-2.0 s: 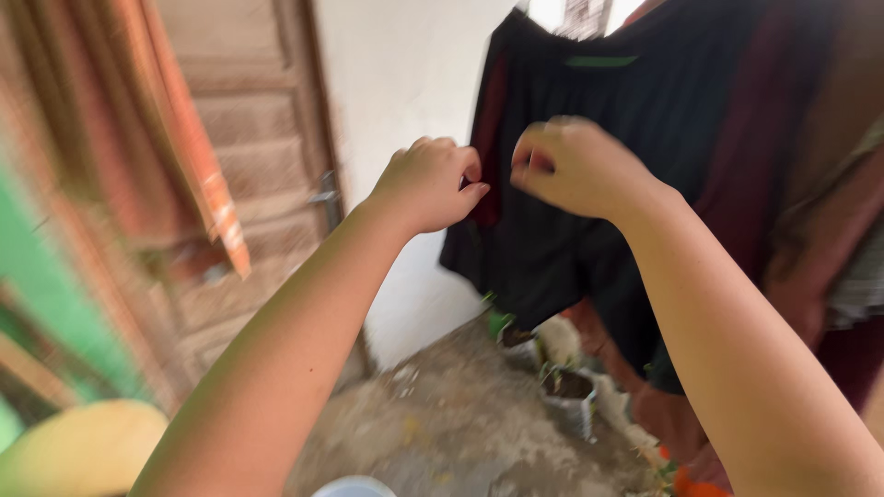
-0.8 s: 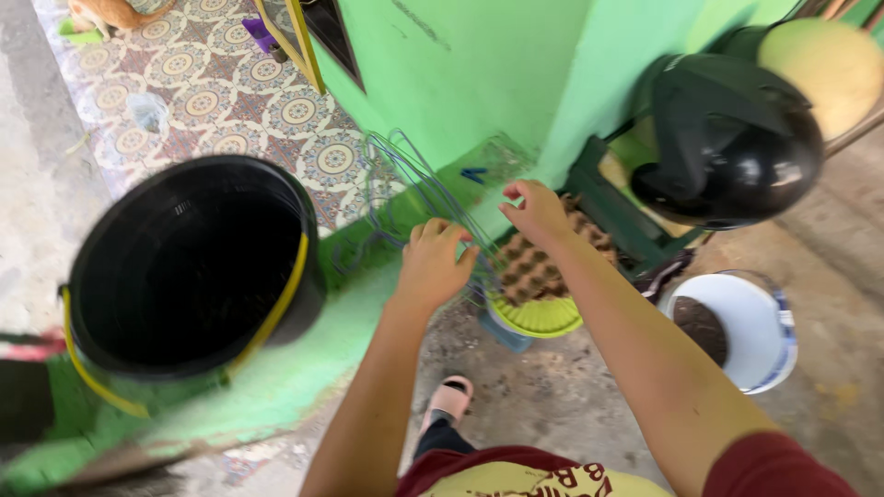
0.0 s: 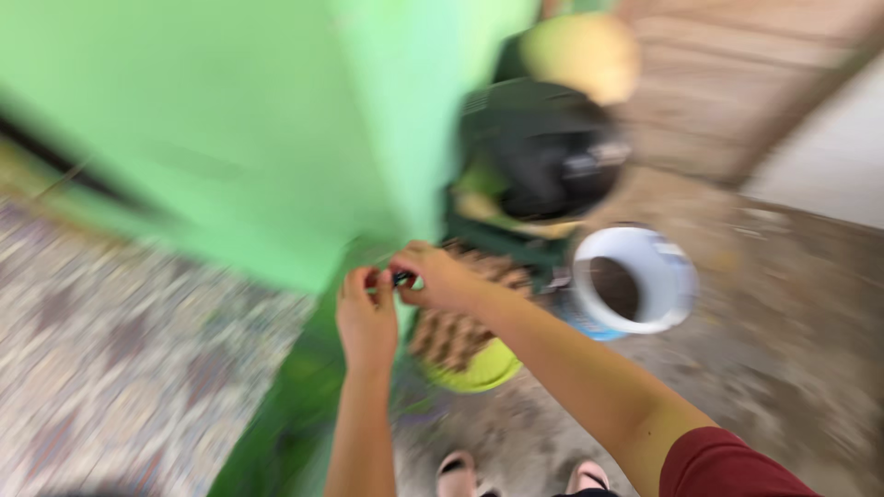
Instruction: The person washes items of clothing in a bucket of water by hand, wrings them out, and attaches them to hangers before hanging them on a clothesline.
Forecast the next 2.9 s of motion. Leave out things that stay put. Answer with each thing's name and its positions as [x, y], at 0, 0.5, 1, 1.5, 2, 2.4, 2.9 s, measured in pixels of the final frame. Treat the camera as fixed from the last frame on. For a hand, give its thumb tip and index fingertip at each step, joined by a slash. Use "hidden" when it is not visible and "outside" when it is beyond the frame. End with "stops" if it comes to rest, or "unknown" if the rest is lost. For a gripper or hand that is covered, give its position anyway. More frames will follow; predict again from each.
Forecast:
blue clothespin: [403, 279] outside hidden hidden hidden hidden hidden
left hand: [387, 272]/[375, 273] outside unknown
right hand: [400, 291]/[387, 272] outside unknown

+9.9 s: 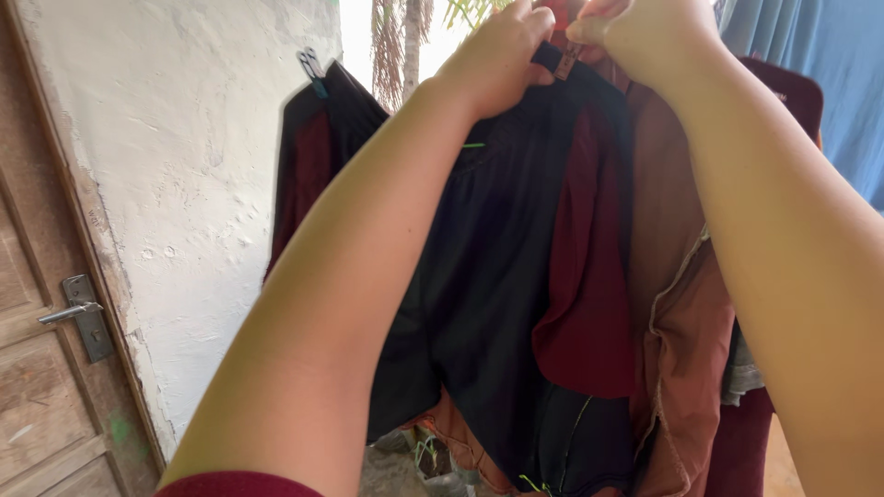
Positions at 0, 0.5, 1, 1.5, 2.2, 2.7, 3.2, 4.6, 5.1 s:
black shorts: [483, 283] [437, 340] hidden hidden hidden hidden hidden hidden hidden
left hand: [542, 77]/[542, 36] [420, 193]/[409, 160] outside unknown
right hand: [575, 29]/[581, 29] [441, 166]/[450, 171] outside unknown

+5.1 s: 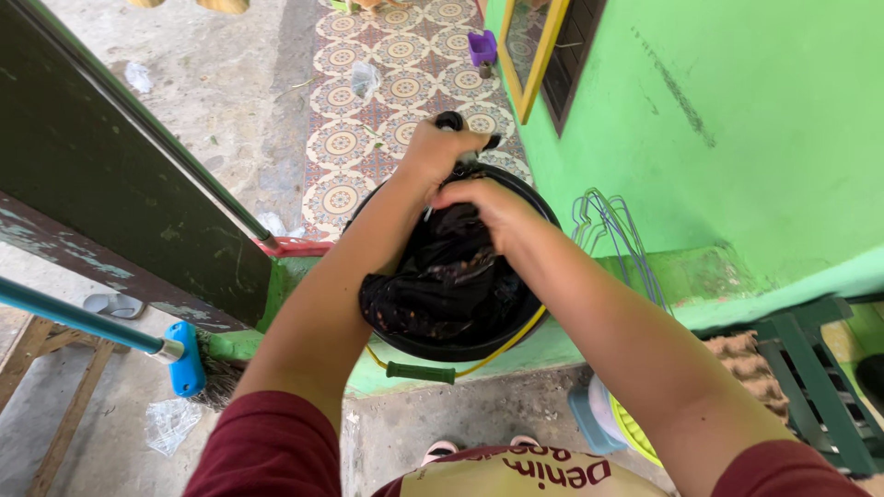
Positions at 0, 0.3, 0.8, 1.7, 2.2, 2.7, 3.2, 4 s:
black dress with orange speckles: [445, 255] [450, 272] [436, 249] [440, 244] [449, 250] [460, 264] [868, 413] outside
green wire hanger: hidden hidden hidden [596, 280] [634, 239] [678, 237] outside hidden
left hand: [480, 136]/[469, 138] [474, 168]/[465, 157] [448, 133]/[439, 140] [487, 156]/[468, 164] [510, 160]/[486, 167] [541, 151]/[525, 143] outside outside
right hand: [437, 196]/[430, 199] [431, 222]/[431, 212] [498, 222]/[487, 209] [568, 262]/[561, 259] [653, 225]/[647, 221] [717, 228]/[715, 222] outside unknown

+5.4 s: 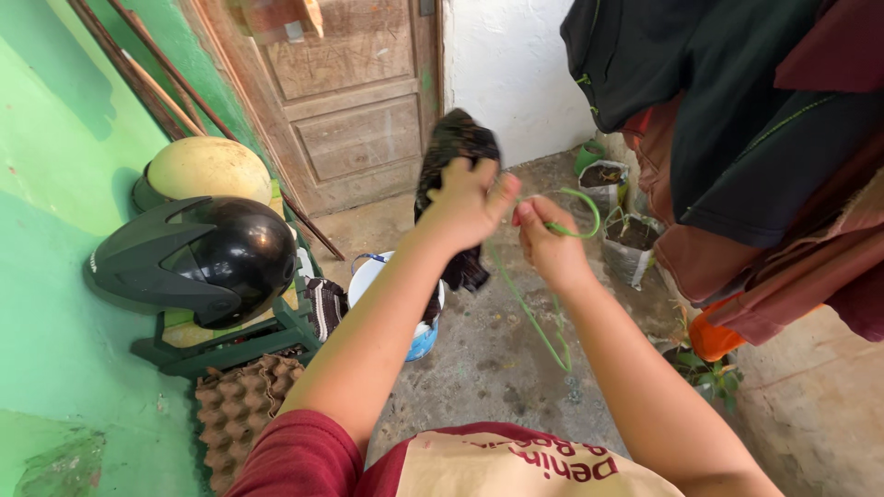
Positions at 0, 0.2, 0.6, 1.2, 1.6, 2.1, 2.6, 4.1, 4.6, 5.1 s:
black dress with orange speckles: [456, 173] [458, 252] [444, 230] [432, 183] [473, 203] [442, 192] [508, 246] [464, 234] [466, 236] [532, 149]
green wire hanger: [532, 255] [599, 266] [534, 255] [516, 216] [537, 173] [536, 146] [543, 171] [544, 145] [545, 115] outside
left hand: [515, 189]/[493, 178] [479, 169]/[470, 171] [525, 183]/[491, 179] [488, 201]/[463, 155] [455, 302]/[430, 278] [461, 330]/[444, 266] [508, 355]/[514, 310] [321, 143]/[317, 149] [337, 99]/[299, 79] outside/[432, 3]
right hand: [525, 208]/[522, 226] [578, 225]/[576, 246] [533, 207]/[526, 226] [529, 178]/[519, 196] [595, 102]/[578, 128] [602, 68]/[582, 89] [552, 87]/[544, 111] [580, 107]/[575, 122] [588, 59]/[584, 83] [691, 37]/[728, 37]

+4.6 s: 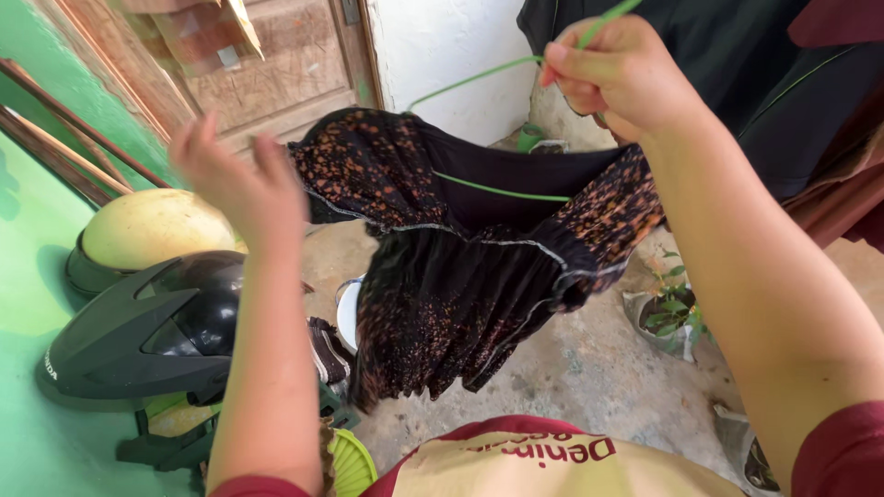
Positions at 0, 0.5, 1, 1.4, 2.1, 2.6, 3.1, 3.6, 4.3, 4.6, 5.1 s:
black dress with orange speckles: [463, 262] [515, 158] outside outside [594, 19] hidden hidden hidden hidden hidden hidden
green wire hanger: [518, 117] outside outside outside hidden hidden hidden hidden hidden hidden hidden
left hand: [288, 138]/[240, 124] outside/[370, 16] outside outside [404, 197]/[391, 189] outside outside outside unknown
right hand: [553, 53]/[552, 78] [658, 15]/[694, 10] outside outside [409, 201]/[406, 193] outside outside outside outside outside unknown

